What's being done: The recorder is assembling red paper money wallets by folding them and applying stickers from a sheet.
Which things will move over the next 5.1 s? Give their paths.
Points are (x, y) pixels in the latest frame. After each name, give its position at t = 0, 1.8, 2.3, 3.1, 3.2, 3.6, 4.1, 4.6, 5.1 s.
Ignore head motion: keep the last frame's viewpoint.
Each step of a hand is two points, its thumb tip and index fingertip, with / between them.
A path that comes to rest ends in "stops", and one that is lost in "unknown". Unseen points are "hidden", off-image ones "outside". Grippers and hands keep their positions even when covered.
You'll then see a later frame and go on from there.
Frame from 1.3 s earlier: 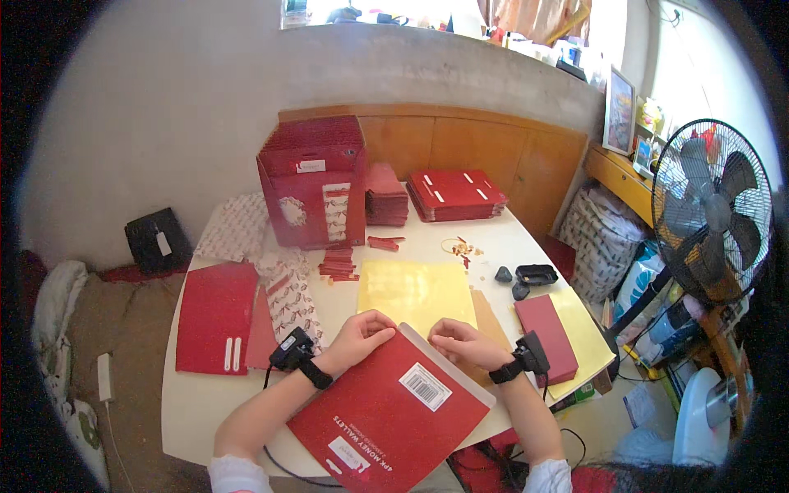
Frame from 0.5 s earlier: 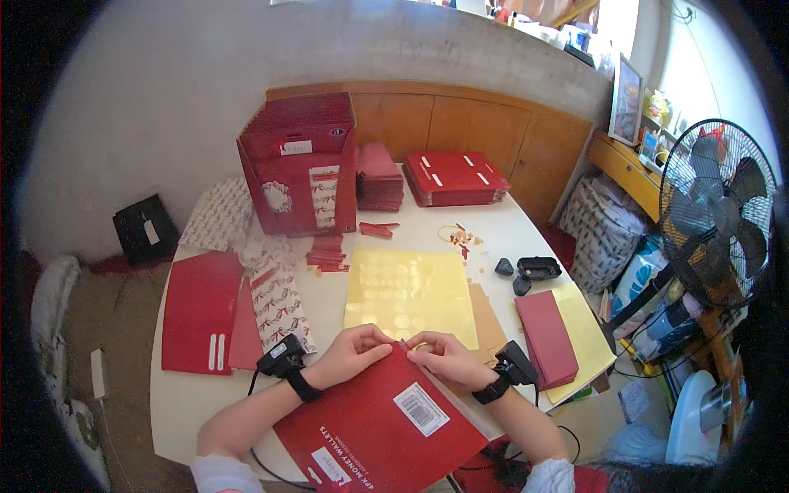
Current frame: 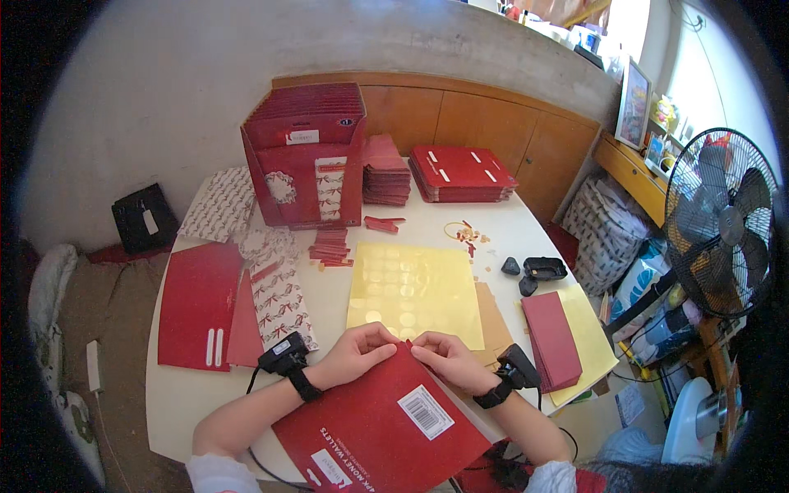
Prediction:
red money wallet package with barcode: (382, 425) (391, 412) (384, 433) stops
left hand: (393, 348)/(397, 345) (367, 328)/(373, 323) (397, 362)/(394, 357) (396, 368)/(404, 361) (398, 372)/(408, 365) stops
right hand: (411, 348)/(405, 351) (448, 367)/(439, 363) (432, 380)/(424, 374) (445, 374)/(436, 373) (446, 376)/(436, 374) (445, 376)/(431, 375) (446, 375)/(429, 373) (445, 379)/(450, 378) (446, 378)/(450, 379)

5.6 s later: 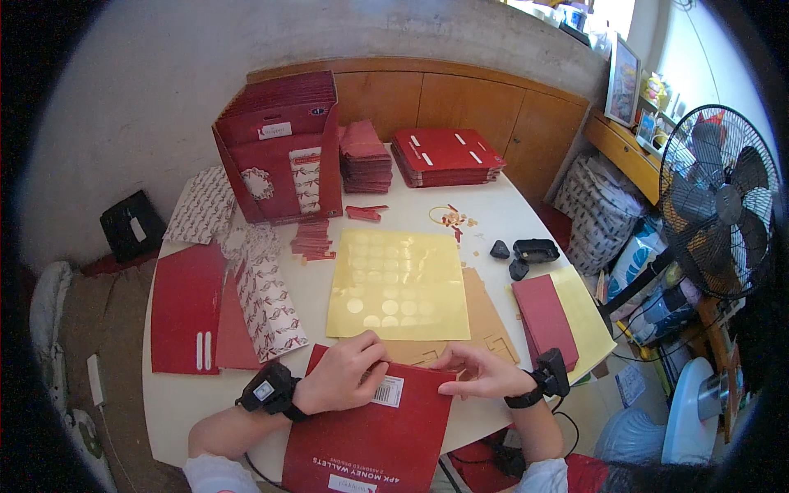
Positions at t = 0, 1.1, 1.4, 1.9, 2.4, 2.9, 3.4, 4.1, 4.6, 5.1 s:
red money wallet package with barcode: (369, 426) (390, 399) (386, 403) (385, 405) (386, 406) (382, 419) (380, 430) (383, 432) (383, 440) (384, 439)
left hand: (381, 367)/(381, 361) (355, 315)/(347, 290) (350, 308)/(348, 288) (350, 311)/(347, 292) (352, 313)/(349, 297) (365, 316)/(366, 316) (366, 315)/(365, 320) (368, 319)/(366, 321) (374, 330)/(368, 327) (369, 328)/(365, 325)
right hand: (439, 390)/(433, 371) (463, 327)/(456, 313) (460, 325)/(460, 308) (462, 327)/(465, 313) (463, 328)/(465, 315) (447, 331)/(440, 321) (445, 322)/(440, 321) (443, 325)/(443, 327) (463, 314)/(465, 300) (474, 283)/(473, 272)

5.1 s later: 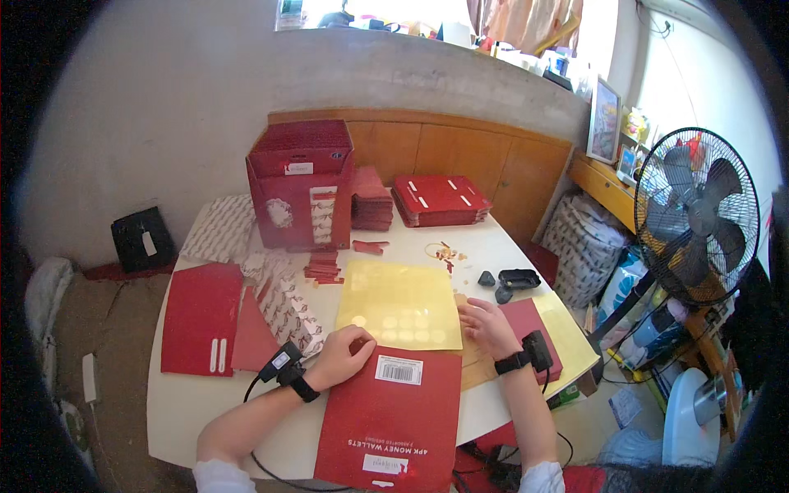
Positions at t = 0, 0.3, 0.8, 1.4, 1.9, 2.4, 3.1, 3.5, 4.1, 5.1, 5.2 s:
red money wallet package with barcode: (391, 417) (390, 411) (396, 395) (411, 404) (421, 399) (386, 415) stops
yellow sticker sheet: (399, 303) (401, 305) (468, 266) (431, 311) (424, 317) (413, 334) (421, 364) (417, 371) (424, 378) (431, 379) (431, 379)
left hand: (372, 343)/(369, 341) (372, 343)/(369, 342) (362, 321)/(359, 322) (373, 326)/(369, 318) (357, 314)/(360, 310) (344, 303)/(358, 299) (368, 315)/(386, 316) (368, 320)/(387, 319) (379, 330)/(390, 329) (382, 340)/(392, 337) (383, 340)/(392, 338)
right hand: (465, 307)/(464, 300) (447, 310)/(445, 299) (510, 291)/(515, 263) (492, 297)/(488, 273) (485, 299)/(481, 276) (466, 315)/(466, 292) (414, 329)/(409, 307) (392, 337)/(389, 315) (395, 333)/(394, 322) (397, 338)/(396, 330) (397, 337)/(396, 330)

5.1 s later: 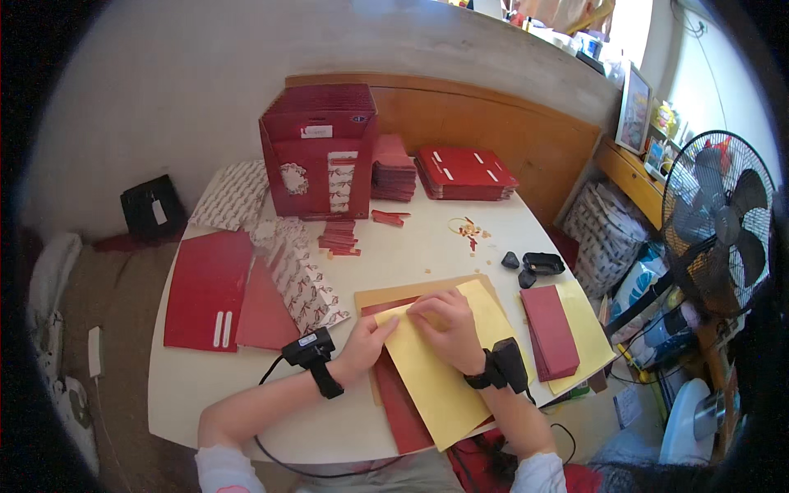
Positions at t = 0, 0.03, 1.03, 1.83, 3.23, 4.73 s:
red money wallet package with barcode: (401, 401) (401, 401) (401, 401) (401, 401) (435, 373) (434, 335)
yellow sticker sheet: (446, 364) (446, 364) (447, 366) (446, 364) (400, 234) (400, 234)
small clear round sticker: hidden hidden (402, 325) (402, 327) (475, 288) (478, 317)
left hand: (398, 319)/(409, 317) (399, 320)/(409, 317) (395, 335)/(402, 332) (396, 335)/(403, 332) (386, 295)/(396, 284) (362, 273)/(365, 253)
right hand: (415, 318)/(414, 310) (415, 318)/(414, 310) (408, 331)/(411, 325) (410, 331)/(412, 328) (477, 296)/(486, 292) (484, 313)/(489, 313)

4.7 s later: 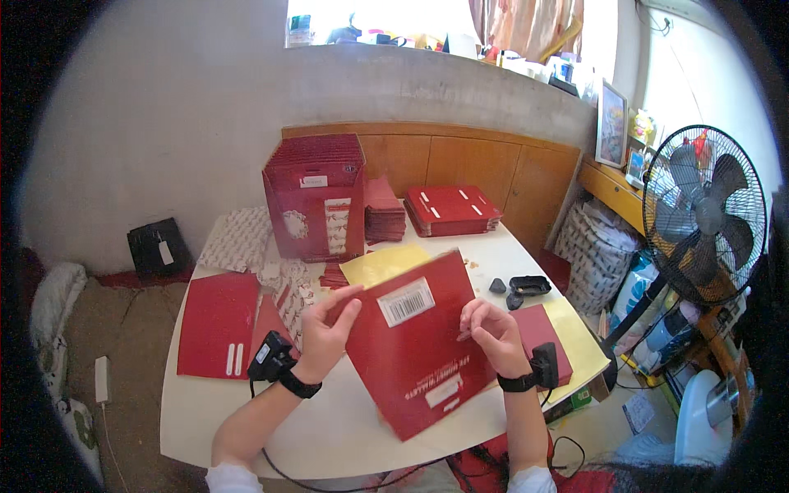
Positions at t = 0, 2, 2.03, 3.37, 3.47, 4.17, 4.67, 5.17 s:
red money wallet package with barcode: (417, 343) (418, 310) (417, 310) (415, 312) stops
small clear round sticker: (464, 335) (444, 332) (444, 333) (437, 334) (437, 334) (436, 334) (435, 332) hidden
left hand: (358, 304)/(360, 286) (404, 351)/(427, 328) (404, 352)/(427, 329) (408, 357)/(422, 341) stops
right hand: (469, 331)/(474, 331) (446, 343)/(450, 340) (445, 343)/(450, 339) (446, 329)/(445, 326) (446, 329)/(444, 327) (442, 330)/(446, 328) (439, 327)/(445, 328) (435, 326)/(445, 329)

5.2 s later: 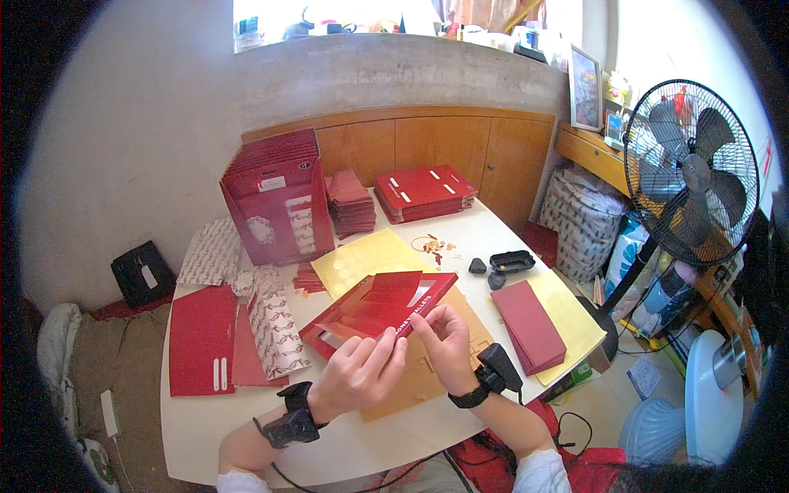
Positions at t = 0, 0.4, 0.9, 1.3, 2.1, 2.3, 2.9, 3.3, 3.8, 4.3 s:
red money wallet package with barcode: (378, 312) (381, 311) (382, 311) (386, 312) (392, 313) (390, 315) (391, 318) (392, 315) (397, 317) (402, 318)
right hand: (410, 318)/(421, 320) (418, 310)/(431, 314) (400, 329)/(424, 309) (411, 321)/(424, 306) (416, 335)/(419, 328) (417, 335)/(417, 330) (427, 334)/(424, 329) (427, 329)/(436, 312) (425, 349)/(414, 340) (425, 346)/(413, 341)

